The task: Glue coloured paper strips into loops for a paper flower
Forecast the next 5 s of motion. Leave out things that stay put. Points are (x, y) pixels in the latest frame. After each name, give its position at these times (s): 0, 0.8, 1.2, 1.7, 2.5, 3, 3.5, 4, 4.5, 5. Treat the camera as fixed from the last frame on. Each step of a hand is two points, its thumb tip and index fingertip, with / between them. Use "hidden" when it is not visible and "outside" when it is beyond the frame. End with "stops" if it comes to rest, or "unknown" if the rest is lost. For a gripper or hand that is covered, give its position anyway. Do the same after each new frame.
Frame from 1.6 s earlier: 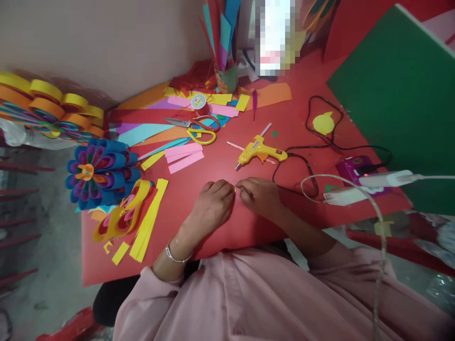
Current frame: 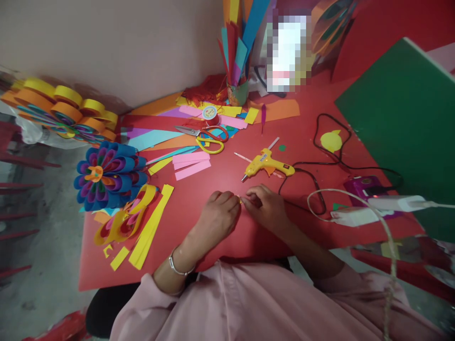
yellow paper loop petal with red and pink inner loops: (240, 198) (239, 199) (237, 200) (234, 202) (224, 207) (221, 208) (203, 198) (210, 192) (226, 195) (225, 221)
left hand: (238, 209)/(239, 208) (238, 209)/(240, 208) (239, 209)/(240, 209) (230, 209)/(237, 201) (222, 214)/(220, 202) (219, 217)/(216, 207) (193, 204)/(192, 195) (205, 200)/(202, 189) (233, 213)/(224, 191) (222, 202)/(244, 204)
right hand: (243, 197)/(245, 198) (247, 196)/(245, 201) (243, 199)/(245, 204) (255, 191)/(253, 204) (252, 192)/(248, 188) (259, 188)/(253, 184) (246, 191)/(247, 192) (260, 232)/(270, 237) (239, 183)/(241, 161) (236, 202)/(228, 186)

